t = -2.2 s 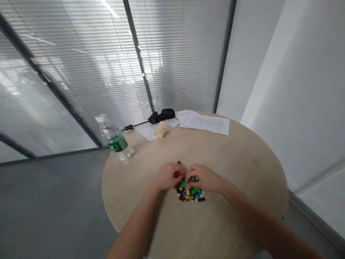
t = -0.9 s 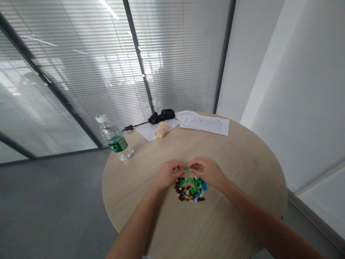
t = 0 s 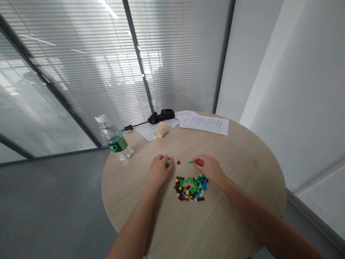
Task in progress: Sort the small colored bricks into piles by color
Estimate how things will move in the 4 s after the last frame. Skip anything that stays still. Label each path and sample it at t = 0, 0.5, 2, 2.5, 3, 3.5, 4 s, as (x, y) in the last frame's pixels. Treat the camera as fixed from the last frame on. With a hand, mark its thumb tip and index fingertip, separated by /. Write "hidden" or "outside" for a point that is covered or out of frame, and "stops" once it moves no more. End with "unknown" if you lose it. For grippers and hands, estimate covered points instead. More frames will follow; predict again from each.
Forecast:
thin green brick: (191, 163) (177, 162) hidden hidden hidden hidden hidden
small green brick: hidden hidden hidden hidden (191, 163) (187, 163) (162, 165)
left hand: (171, 163)/(171, 159) (175, 163)/(176, 163) (183, 168)/(184, 169) (179, 166)/(182, 164) (182, 166)/(184, 164) (186, 165)/(185, 165) (168, 163)/(169, 164)

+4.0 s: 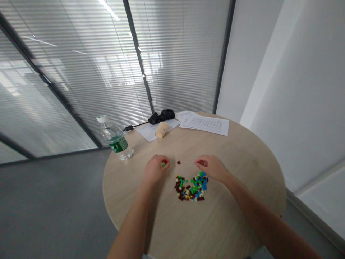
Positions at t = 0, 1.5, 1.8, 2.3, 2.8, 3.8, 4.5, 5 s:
small green brick: hidden (197, 168) (195, 165) (190, 170) hidden hidden hidden hidden
left hand: (169, 163)/(170, 164) (168, 166)/(172, 165) (170, 164)/(171, 162) (189, 170)/(190, 171) (163, 161)/(164, 162) (171, 167)/(173, 166) (184, 166)/(185, 169) (190, 170)/(189, 170)
right hand: (197, 165)/(195, 166) (199, 168)/(198, 171) (197, 165)/(196, 166) (191, 171)/(192, 170) (194, 166)/(193, 165) (202, 167)/(201, 169) (196, 168)/(194, 168) (192, 170)/(191, 170)

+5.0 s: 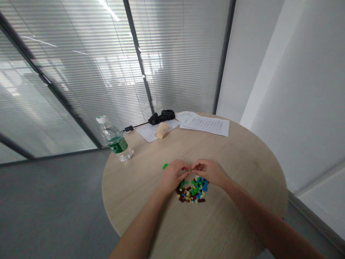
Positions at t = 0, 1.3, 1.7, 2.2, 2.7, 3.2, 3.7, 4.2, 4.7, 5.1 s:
small green brick: (191, 170) (165, 165) hidden hidden hidden hidden hidden hidden hidden hidden
small blue brick: hidden hidden hidden (202, 175) (203, 173) (198, 168) (192, 163) stops
left hand: (190, 171)/(190, 171) (169, 166)/(168, 160) (170, 168)/(173, 166) (171, 167)/(173, 166) (173, 165)/(175, 165) (176, 166)/(179, 167) (175, 166)/(179, 167) (179, 166)/(183, 165) (179, 167)/(183, 165) (183, 174)/(187, 173)
right hand: (192, 171)/(191, 171) (200, 166)/(198, 167) (207, 174)/(203, 174) (205, 174)/(202, 175) (205, 173)/(202, 175) (195, 164)/(194, 164) (195, 163)/(194, 165) (195, 167)/(190, 164) (194, 166)/(190, 163) (201, 178)/(196, 177)

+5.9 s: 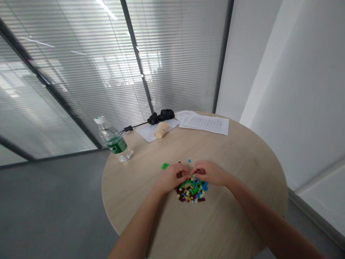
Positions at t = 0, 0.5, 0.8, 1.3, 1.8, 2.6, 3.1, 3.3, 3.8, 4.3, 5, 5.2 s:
small green brick: hidden hidden (191, 174) (163, 165) (165, 167) hidden hidden hidden hidden hidden hidden hidden
dark brown brick: hidden hidden hidden hidden hidden hidden hidden (179, 185) (182, 175) (186, 173) (177, 162) (177, 162)
left hand: (188, 177)/(190, 176) (191, 176)/(188, 175) (187, 176)/(189, 175) (166, 165)/(166, 166) (172, 165)/(173, 164) (177, 187)/(180, 186) (177, 186)/(180, 188) (177, 187)/(180, 187) (181, 177)/(181, 178) (188, 174)/(186, 176) (178, 162)/(179, 164) (178, 162)/(179, 164)
right hand: (194, 176)/(192, 177) (191, 175)/(190, 175) (193, 175)/(191, 176) (196, 177)/(194, 179) (196, 177)/(194, 177) (193, 177)/(191, 178) (193, 176)/(191, 178) (193, 176)/(191, 178) (188, 177)/(187, 175) (187, 174)/(188, 175) (192, 169)/(189, 169) (192, 170)/(190, 170)

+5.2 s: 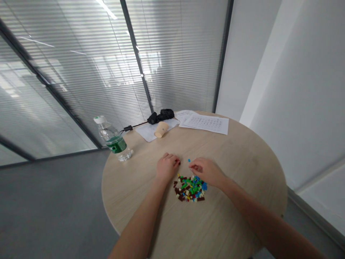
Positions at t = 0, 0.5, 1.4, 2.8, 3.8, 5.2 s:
blue brick: hidden hidden hidden (198, 175) (192, 160) hidden
left hand: (178, 162)/(178, 164) (179, 163)/(180, 165) (186, 171)/(185, 176) (170, 161)/(170, 163) (178, 173)/(180, 174) (187, 167)/(188, 169)
right hand: (192, 169)/(189, 169) (184, 185)/(183, 187) (187, 178)/(188, 179) (202, 176)/(198, 176) (195, 161)/(192, 162) (187, 167)/(185, 168)

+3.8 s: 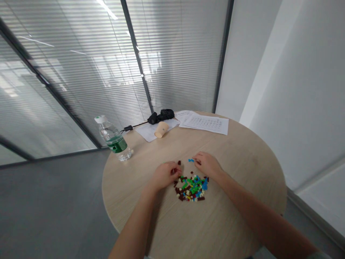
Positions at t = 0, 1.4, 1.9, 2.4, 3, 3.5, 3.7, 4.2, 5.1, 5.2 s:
small tan brick: hidden (187, 166) (202, 158) (200, 158) hidden hidden hidden hidden (200, 160) (200, 160)
dark brown brick: hidden hidden hidden hidden (188, 170) (187, 168) (178, 161) (179, 162) hidden hidden
left hand: (178, 172)/(180, 174) (187, 167)/(189, 168) (184, 169)/(187, 170) (185, 172)/(187, 174) (185, 169)/(186, 172) (186, 168)/(187, 169) (179, 161)/(179, 161) (178, 162)/(178, 162) (182, 173)/(184, 174) (182, 174)/(185, 175)
right hand: (195, 161)/(192, 162) (187, 167)/(186, 168) (204, 160)/(201, 160) (201, 160)/(198, 159) (191, 172)/(189, 173) (190, 169)/(189, 171) (192, 166)/(190, 167) (193, 169)/(190, 170) (196, 177)/(191, 179) (196, 176)/(191, 178)

